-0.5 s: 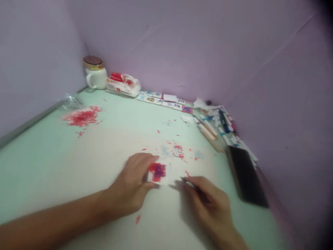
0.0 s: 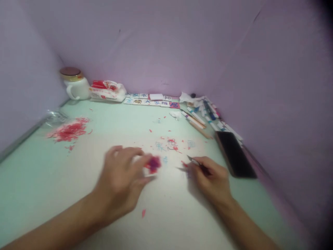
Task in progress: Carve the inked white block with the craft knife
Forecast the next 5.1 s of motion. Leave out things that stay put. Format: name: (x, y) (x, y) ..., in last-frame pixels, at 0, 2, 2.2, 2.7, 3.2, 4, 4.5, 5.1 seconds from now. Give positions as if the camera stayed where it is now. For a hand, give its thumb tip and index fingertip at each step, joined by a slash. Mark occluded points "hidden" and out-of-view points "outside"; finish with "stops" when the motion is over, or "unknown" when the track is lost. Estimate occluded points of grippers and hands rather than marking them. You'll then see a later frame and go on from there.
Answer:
white block with red and purple ink: (153, 165) (161, 171) (161, 171) (161, 171) (160, 170) (158, 172) (159, 168) (157, 169)
metal craft knife: (199, 165) hidden hidden hidden hidden (189, 168) (187, 168) (182, 167)
left hand: (144, 178)/(151, 161) (151, 156)/(153, 154) (152, 157)/(154, 156) (153, 159)/(154, 155) (162, 180)/(161, 159) (148, 180)/(164, 165) (151, 173)/(164, 158) (159, 178)/(160, 162)

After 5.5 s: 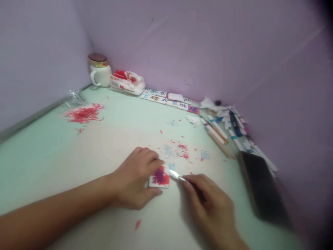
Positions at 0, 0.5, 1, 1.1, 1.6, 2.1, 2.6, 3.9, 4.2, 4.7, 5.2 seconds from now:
metal craft knife: (187, 183) (184, 194) (184, 196) (183, 198) (184, 197) (184, 196) (194, 182) (186, 198) (185, 197) stops
left hand: (159, 190)/(165, 169) (159, 190)/(165, 171) (158, 188)/(166, 172) (158, 188)/(165, 173) (158, 188)/(165, 175) (159, 188)/(166, 175) (159, 188)/(167, 173) (154, 187)/(166, 175) stops
right hand: (187, 183)/(183, 180) (183, 195)/(179, 192) (181, 196)/(178, 192) (181, 197)/(179, 194) (181, 196)/(180, 197) (182, 193)/(181, 196) (199, 188)/(189, 178) (186, 199)/(180, 197) (186, 197)/(180, 196) (185, 198)/(180, 196) (184, 199)/(178, 193)

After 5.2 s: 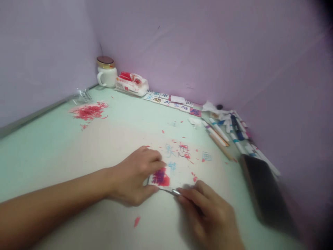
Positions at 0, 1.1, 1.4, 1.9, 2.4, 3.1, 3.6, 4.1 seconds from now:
metal craft knife: (183, 197) (182, 198) (183, 195) (183, 195) (183, 195) (184, 192) (187, 189) (183, 190)
left hand: (156, 186)/(166, 174) (156, 185)/(166, 174) (156, 186)/(164, 173) (156, 185)/(161, 173) (156, 185)/(160, 173) (164, 199)/(159, 172) (160, 192)/(154, 171) (159, 190)/(154, 174)
right hand: (184, 197)/(178, 192) (185, 197)/(178, 196) (185, 197)/(180, 196) (184, 198)/(180, 194) (185, 197)/(180, 194) (188, 193)/(182, 193) (191, 191)/(182, 189) (186, 191)/(178, 188)

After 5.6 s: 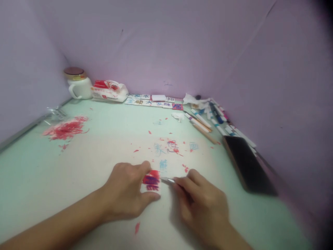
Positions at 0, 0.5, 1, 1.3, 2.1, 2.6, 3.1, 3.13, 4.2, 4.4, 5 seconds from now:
metal craft knife: (177, 184) (178, 178) (177, 185) (180, 175) (178, 183) stops
left hand: (156, 191)/(147, 180) (156, 191)/(145, 181) (156, 192)/(145, 183) (156, 192)/(145, 182) (157, 193)/(147, 181) (156, 193)/(148, 182) (157, 194)/(148, 181) (157, 195)/(148, 182) (159, 199)/(149, 184) stops

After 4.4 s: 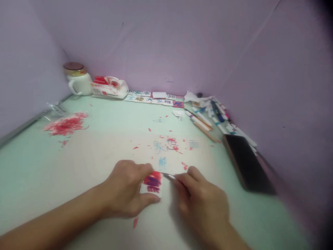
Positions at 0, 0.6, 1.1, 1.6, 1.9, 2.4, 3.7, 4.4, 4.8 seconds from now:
metal craft knife: (178, 181) (179, 181) (178, 181) (178, 181) (185, 169) (179, 181) (181, 185) (186, 173) (181, 183)
right hand: (182, 178)/(176, 180) (182, 182)/(176, 183) (181, 182)/(175, 183) (181, 180)/(176, 184) (185, 172)/(181, 173) (181, 181)/(177, 183) (183, 185)/(178, 187) (187, 174)/(183, 176) (182, 183)/(178, 186)

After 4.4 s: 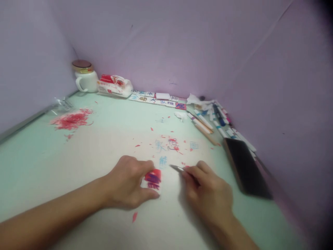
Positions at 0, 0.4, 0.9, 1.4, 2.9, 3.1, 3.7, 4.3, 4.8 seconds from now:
metal craft knife: (186, 173) (180, 183) (183, 178) (179, 181) (178, 186) (179, 185) (178, 186) (178, 185) (178, 189)
left hand: (157, 192)/(149, 178) (157, 194)/(149, 178) (156, 193)/(149, 177) (157, 194)/(150, 176) (151, 186)/(154, 173) (152, 187)/(155, 172) (153, 187)/(157, 171) stops
right hand: (186, 174)/(182, 176) (181, 182)/(177, 185) (184, 177)/(180, 179) (180, 180)/(176, 183) (180, 184)/(177, 190) (181, 182)/(177, 189) (178, 183)/(178, 190) (178, 182)/(178, 189) (178, 185)/(181, 195)

